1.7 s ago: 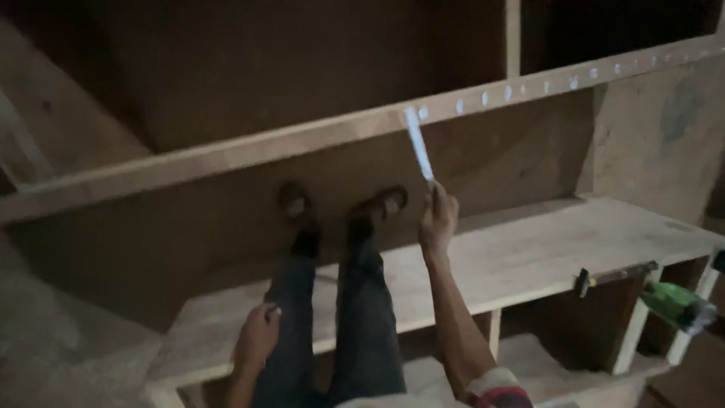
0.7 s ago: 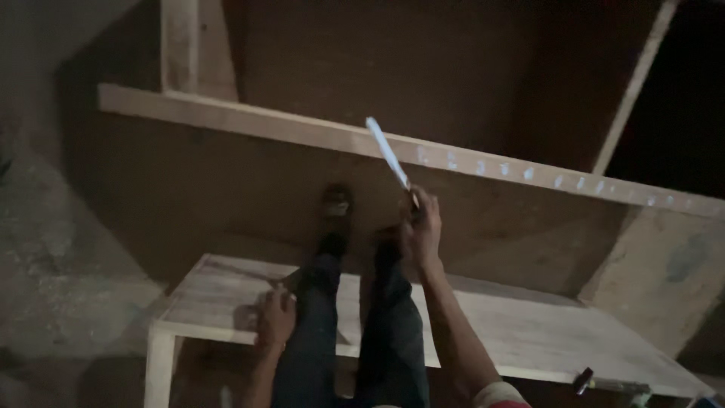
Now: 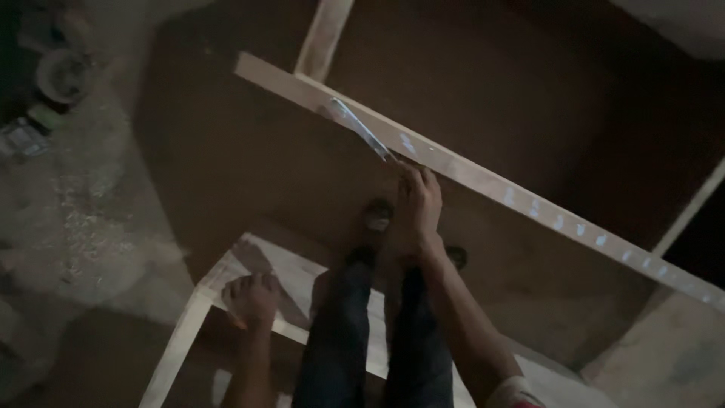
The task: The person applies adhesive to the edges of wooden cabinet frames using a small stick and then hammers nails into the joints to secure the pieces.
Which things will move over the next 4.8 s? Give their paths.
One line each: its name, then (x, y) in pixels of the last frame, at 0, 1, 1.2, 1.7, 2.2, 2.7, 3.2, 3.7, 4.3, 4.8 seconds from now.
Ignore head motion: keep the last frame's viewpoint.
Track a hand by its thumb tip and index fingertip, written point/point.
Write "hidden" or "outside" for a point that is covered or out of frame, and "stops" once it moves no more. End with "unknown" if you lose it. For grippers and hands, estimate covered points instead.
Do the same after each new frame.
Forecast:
glue-coated wooden stick: (382, 152) (371, 143) (380, 150) (407, 179) (422, 186) (462, 211) (507, 231) (562, 275) (575, 294) (640, 329)
left hand: (273, 273)/(261, 278) (273, 269)/(267, 278) (270, 273)/(266, 284) (267, 280)/(266, 291) (270, 284)/(266, 292) (270, 285)/(266, 292) (281, 285)/(275, 286) (356, 280)/(351, 271) (363, 279)/(353, 277) (496, 305)/(481, 296)
right hand: (403, 174)/(400, 159) (381, 160)/(379, 158) (397, 173)/(396, 170) (423, 200)/(416, 181) (446, 210)/(436, 191) (472, 228)/(480, 215) (516, 252)/(517, 235) (547, 292)/(557, 279) (577, 314)/(587, 304) (642, 356)/(655, 347)

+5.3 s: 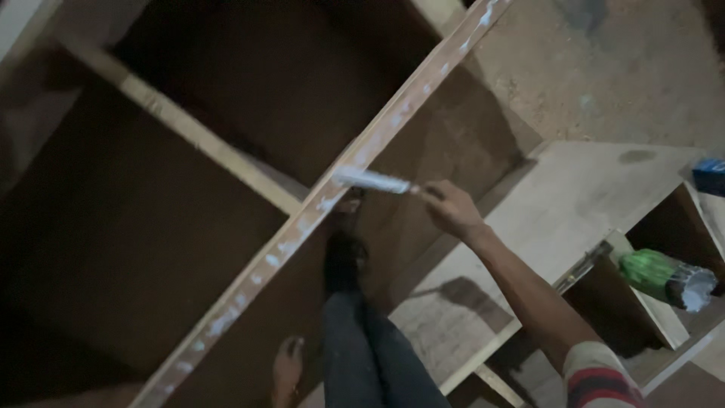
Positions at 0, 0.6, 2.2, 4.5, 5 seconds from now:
glue-coated wooden stick: (402, 187) (534, 30) (702, 324) (696, 327) (696, 327)
long thin wooden strip with printed markings: (306, 224) (306, 224) (306, 224) (304, 115) (323, 186)
left hand: (302, 329)/(299, 327) (310, 268)/(309, 274) (390, 185)/(380, 162) (329, 185)/(315, 179) (323, 196)/(304, 189)
right hand: (432, 198)/(421, 189) (536, 85)/(536, 61) (680, 324)/(683, 323) (347, 142)/(354, 141) (382, 134)/(380, 124)

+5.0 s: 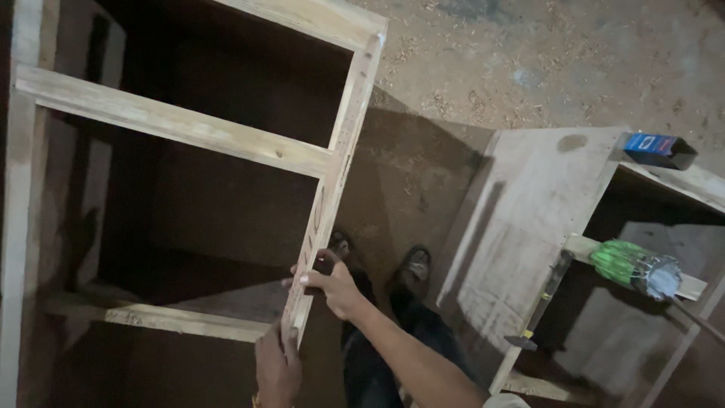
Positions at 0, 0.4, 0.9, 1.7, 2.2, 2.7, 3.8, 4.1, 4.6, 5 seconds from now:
long thin wooden strip with printed markings: (308, 278) (311, 252) (310, 250) (310, 256) (309, 258) (306, 261) (363, 240) stops
small blue nail box: (658, 150) (658, 150) (658, 150) (658, 150) (658, 150) (658, 150) (658, 150) (658, 150) (576, 225) (493, 276)
left hand: (291, 330)/(277, 324) (297, 324)/(276, 315) (300, 322)/(277, 314) (299, 315)/(274, 307) (302, 314)/(278, 307) (307, 274)/(249, 262) (549, 205)/(533, 168) (646, 179)/(674, 124) (562, 236)/(591, 219) (508, 294)/(516, 264)
right hand: (305, 279)/(305, 258) (311, 275)/(322, 263) (311, 271)/(326, 263) (313, 263)/(325, 257) (312, 260)/(323, 253) (328, 263)/(332, 259) (525, 313)/(558, 310) (517, 336)/(528, 325) (569, 278)/(558, 260) (495, 252)/(479, 253)

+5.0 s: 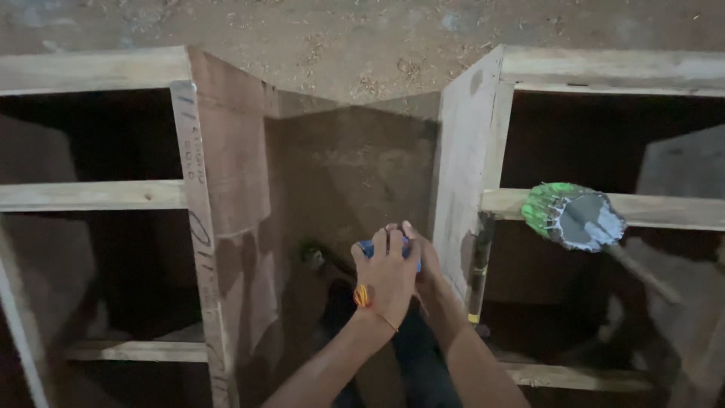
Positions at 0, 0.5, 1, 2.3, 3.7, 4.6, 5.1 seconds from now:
hammer with yellow-banded handle: (478, 274) (478, 274) (478, 274) (478, 274) (482, 275) (217, 329) (17, 333)
small blue nail box: (387, 252) (400, 239) (442, 229) (534, 73) (541, 49) stops
handful of dark nails: hidden hidden (466, 204) (524, 362) (458, 371) (359, 293) (155, 345)
left hand: (407, 268)/(410, 232) (415, 257)/(421, 225) (437, 251)/(440, 208) (552, 85)/(536, 39) (479, 258)/(489, 257) (236, 365)/(235, 359) (94, 359)/(111, 364)
right hand: (410, 223)/(392, 228) (424, 215)/(414, 220) (477, 182)/(467, 187) (524, 343)/(517, 348) (466, 343)/(458, 353) (361, 250)/(349, 271) (131, 311)/(114, 304)

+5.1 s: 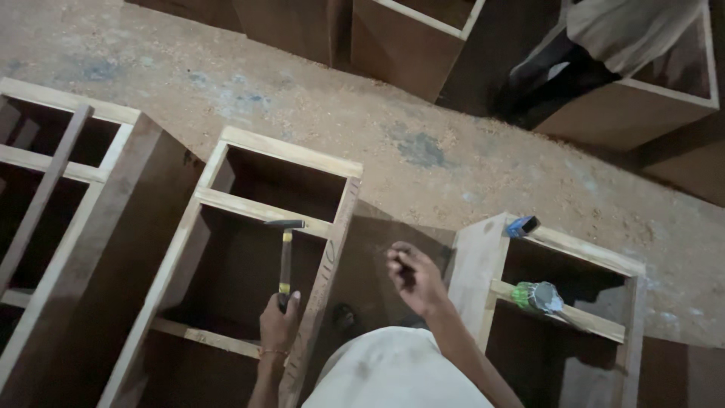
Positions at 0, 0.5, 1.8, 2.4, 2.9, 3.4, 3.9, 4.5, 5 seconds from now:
hammer with yellow-banded handle: (285, 264) (326, 256) (371, 241) (366, 235) (390, 217) (453, 211) (452, 217) (427, 248) (380, 237)
handful of dark nails: (404, 266) (424, 214) (434, 223) (422, 215) (425, 246) hidden hidden hidden (422, 251)
left hand: (295, 296)/(291, 306) (340, 287)/(333, 279) (400, 265)/(397, 274) (395, 255)/(393, 267) (410, 245)/(413, 253) (436, 221)/(431, 216) (448, 223)/(444, 220) (397, 221)/(402, 224) (366, 201)/(374, 207)
right hand: (402, 252)/(398, 248) (420, 205)/(414, 213) (422, 211)/(408, 210) (406, 201)/(410, 211) (408, 222)/(408, 238) (431, 198)/(441, 209) (432, 196)/(438, 205) (404, 245)/(407, 253) (400, 231)/(407, 240)

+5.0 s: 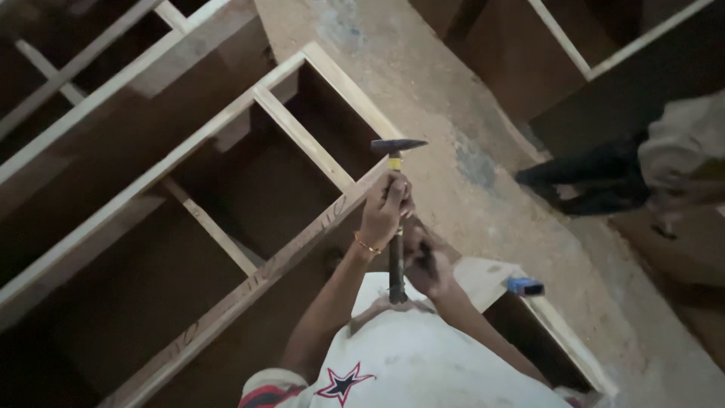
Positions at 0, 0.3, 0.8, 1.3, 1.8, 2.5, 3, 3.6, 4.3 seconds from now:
hammer with yellow-banded handle: (395, 221) (392, 231) (385, 234) (381, 236) (382, 244) (426, 229) (419, 198) (419, 195) (434, 223)
handful of dark nails: (425, 256) (408, 267) (407, 264) (407, 262) hidden hidden hidden hidden (422, 225)
left hand: (402, 181)/(406, 191) (395, 188)/(399, 196) (385, 188)/(388, 197) (377, 191)/(382, 199) (387, 201)/(391, 207) (368, 198)/(368, 188) (405, 160)/(404, 155) (400, 165)/(401, 161) (408, 212)/(404, 206)
right hand: (416, 227)/(418, 238) (399, 240)/(395, 249) (399, 242)/(398, 252) (403, 247)/(394, 247) (384, 268)/(374, 271) (413, 244)/(417, 254) (420, 216)/(418, 230) (421, 216)/(423, 222) (437, 219)/(432, 218)

